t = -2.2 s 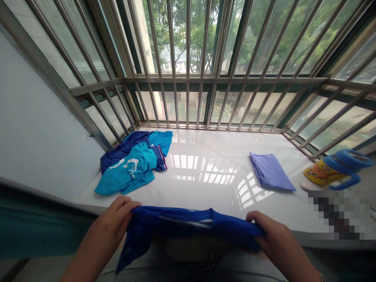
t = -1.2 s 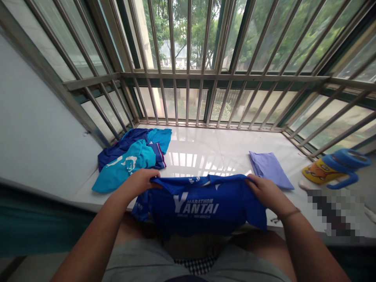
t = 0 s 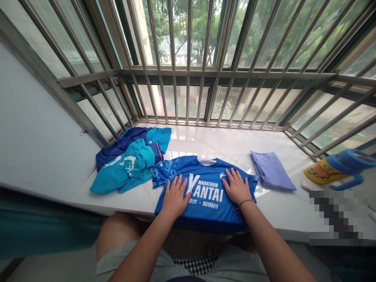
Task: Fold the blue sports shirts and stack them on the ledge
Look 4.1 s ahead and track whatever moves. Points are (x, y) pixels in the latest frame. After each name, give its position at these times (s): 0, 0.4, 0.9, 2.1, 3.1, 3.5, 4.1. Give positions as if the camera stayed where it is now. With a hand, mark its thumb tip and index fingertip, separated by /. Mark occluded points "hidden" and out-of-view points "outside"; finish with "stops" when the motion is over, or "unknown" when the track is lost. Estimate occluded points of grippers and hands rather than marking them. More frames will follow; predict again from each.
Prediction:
blue Yantai marathon T-shirt: (203, 192) (204, 191) (202, 192) (196, 191) stops
bunch of turquoise and navy shirts: (130, 161) (130, 161) (130, 161) (125, 151) (123, 157) stops
left hand: (189, 192)/(186, 179) (187, 164)/(186, 159) (180, 165)/(176, 158) (143, 153)/(141, 154) (152, 166)/(151, 165) (183, 158)/(185, 155) (189, 162)/(189, 155)
right hand: (224, 178)/(227, 170) (223, 178)/(226, 169) (220, 172)/(222, 163) (207, 167)/(209, 158) (207, 167)/(209, 158) (230, 167)/(233, 165) (241, 165)/(239, 173)

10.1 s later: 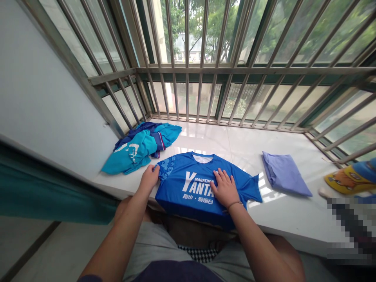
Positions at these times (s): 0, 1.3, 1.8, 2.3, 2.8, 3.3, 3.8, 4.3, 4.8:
left hand: (158, 167)/(159, 170) (162, 184)/(168, 181) (179, 164)/(186, 161) (180, 157)/(184, 157) (170, 166)/(174, 166) (178, 191)/(180, 178) (221, 200)/(220, 184) (215, 194)/(218, 185) (211, 194)/(218, 184)
right hand: (212, 181)/(214, 171) (211, 182)/(214, 171) (212, 182)/(213, 171) (211, 182)/(213, 171) (211, 182)/(213, 171) (211, 182)/(213, 171) (250, 178)/(261, 181) (245, 179)/(247, 182) (235, 206)/(228, 197)

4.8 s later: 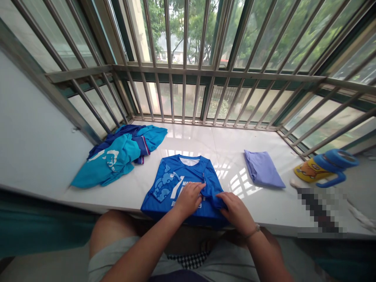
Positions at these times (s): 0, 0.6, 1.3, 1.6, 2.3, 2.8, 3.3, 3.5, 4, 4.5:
right hand: (223, 205)/(216, 198) (221, 177)/(216, 174) (210, 164)/(210, 163) (220, 161)/(218, 159) (229, 203)/(225, 195) (232, 201)/(228, 198) (223, 194)/(222, 186) stops

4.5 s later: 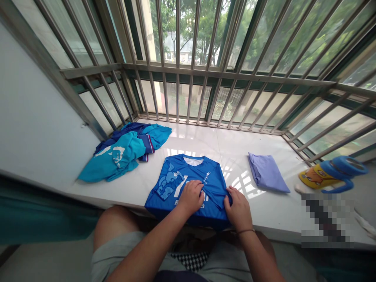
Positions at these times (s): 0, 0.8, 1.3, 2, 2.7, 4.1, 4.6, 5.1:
blue Yantai marathon T-shirt: (190, 190) (190, 190) (192, 189) (192, 187) (194, 183) (193, 199) (194, 189) (195, 182)
left hand: (202, 191)/(206, 185) (183, 189)/(191, 185) (167, 158)/(165, 157) (170, 156)/(166, 155) (169, 150)/(164, 151) (165, 177)/(162, 176) (172, 154)/(168, 154) (173, 140)/(171, 140)
right hand: (227, 196)/(225, 189) (227, 195)/(225, 189) (221, 168)/(222, 167) (219, 161)/(220, 163) (231, 156)/(231, 157) (223, 181)/(223, 178) (222, 159)/(223, 159) (225, 148)/(224, 148)

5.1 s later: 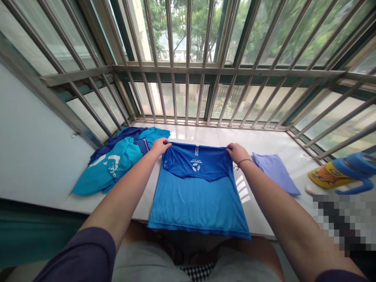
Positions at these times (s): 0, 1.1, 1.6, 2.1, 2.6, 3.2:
blue Yantai marathon T-shirt: (197, 188) (197, 193) (197, 194) (197, 194) (198, 206) (198, 210)
left hand: (171, 144)/(169, 144) (157, 193)/(162, 191) (161, 187)/(161, 188) (166, 167)/(167, 166) (152, 204)/(157, 202) (149, 222)/(157, 219)
right hand: (227, 149)/(227, 149) (239, 200)/(234, 198) (234, 192)/(232, 191) (224, 172)/(221, 170) (239, 216)/(235, 216) (240, 232)/(234, 226)

